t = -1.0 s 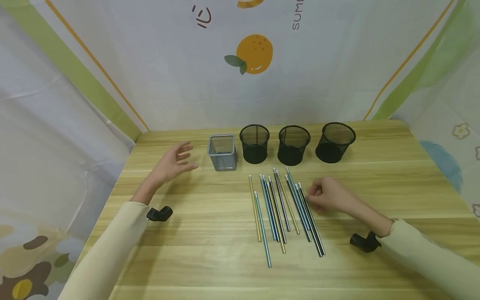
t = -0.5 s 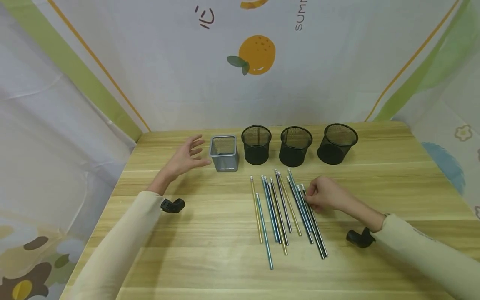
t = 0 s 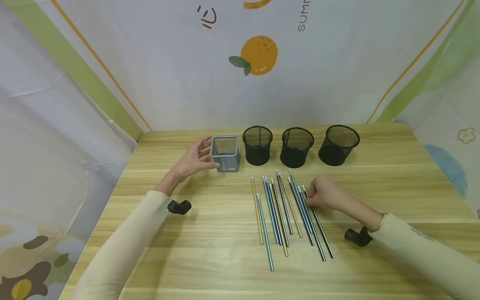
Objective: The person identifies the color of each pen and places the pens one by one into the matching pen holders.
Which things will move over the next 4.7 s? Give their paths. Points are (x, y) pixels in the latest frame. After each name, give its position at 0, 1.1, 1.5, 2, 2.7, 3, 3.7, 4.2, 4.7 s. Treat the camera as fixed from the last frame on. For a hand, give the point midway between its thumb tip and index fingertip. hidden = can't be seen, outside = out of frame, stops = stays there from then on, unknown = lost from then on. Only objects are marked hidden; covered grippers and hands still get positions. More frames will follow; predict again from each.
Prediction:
black pencil with white eraser: (318, 222) (329, 219) (335, 214) (337, 208) (340, 191) (340, 183) (348, 161) (359, 149) (367, 139)
right hand: (307, 203) (314, 199) (320, 194) (329, 188) (337, 172) (340, 167) (355, 148) (368, 137) (377, 127)

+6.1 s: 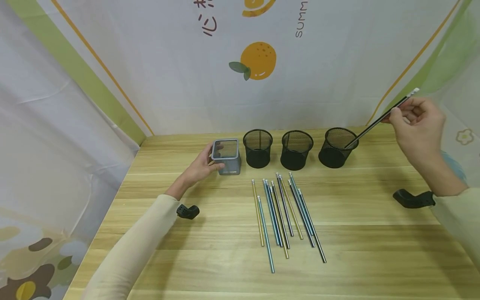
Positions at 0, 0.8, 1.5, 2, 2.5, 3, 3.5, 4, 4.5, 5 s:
black pencil with white eraser: (380, 119) (374, 125) (360, 137) (357, 140) (346, 135) stops
right hand: (393, 108) (385, 116) (367, 129) (366, 133) (368, 139) (368, 144) (361, 153) (347, 162) (333, 170) (319, 187)

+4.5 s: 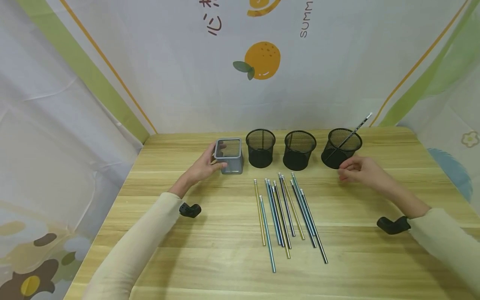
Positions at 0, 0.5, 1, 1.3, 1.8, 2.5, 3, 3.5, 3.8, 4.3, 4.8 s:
black pencil with white eraser: (314, 226) (314, 226) (314, 226) (314, 226) (314, 226) (321, 226) (325, 226) (329, 217) (328, 210) (328, 199) (335, 186)
right hand: (336, 171) (321, 187) (309, 200) (306, 204) (305, 204) (309, 204) (309, 206) (311, 197) (312, 190) (321, 180) (333, 168)

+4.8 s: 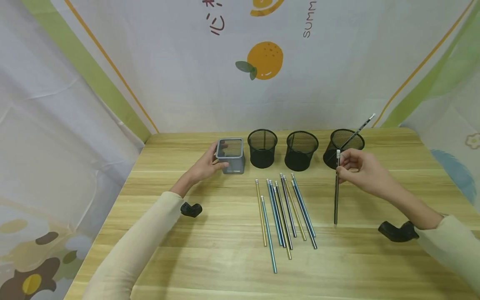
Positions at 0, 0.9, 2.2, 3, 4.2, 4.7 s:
black pencil with white eraser: (337, 187) (356, 152) (387, 131) (369, 141) (354, 139) (354, 139)
right hand: (335, 169) (364, 139) (403, 122) (381, 134) (364, 146) (361, 152)

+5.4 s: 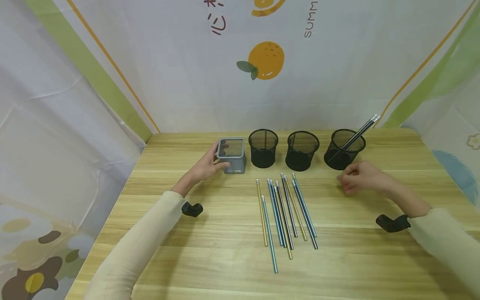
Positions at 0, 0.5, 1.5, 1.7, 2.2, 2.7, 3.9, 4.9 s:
teal pencil with white eraser: (305, 205) (305, 205) (305, 205) (305, 205) (304, 205) (308, 205) (320, 190) (327, 164)
right hand: (337, 181) (315, 194) (303, 196) (301, 196) (300, 196) (301, 198) (313, 181) (324, 158)

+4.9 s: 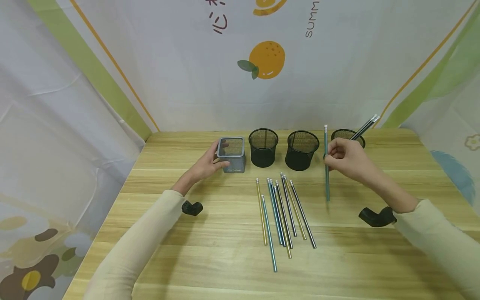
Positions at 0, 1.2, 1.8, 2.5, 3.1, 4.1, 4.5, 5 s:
teal pencil with white eraser: (327, 163) (343, 126) (340, 123) (326, 134) (318, 139) (311, 141) stops
right hand: (324, 157) (340, 125) (340, 121) (325, 132) (318, 136) (315, 153) (309, 164) (301, 181)

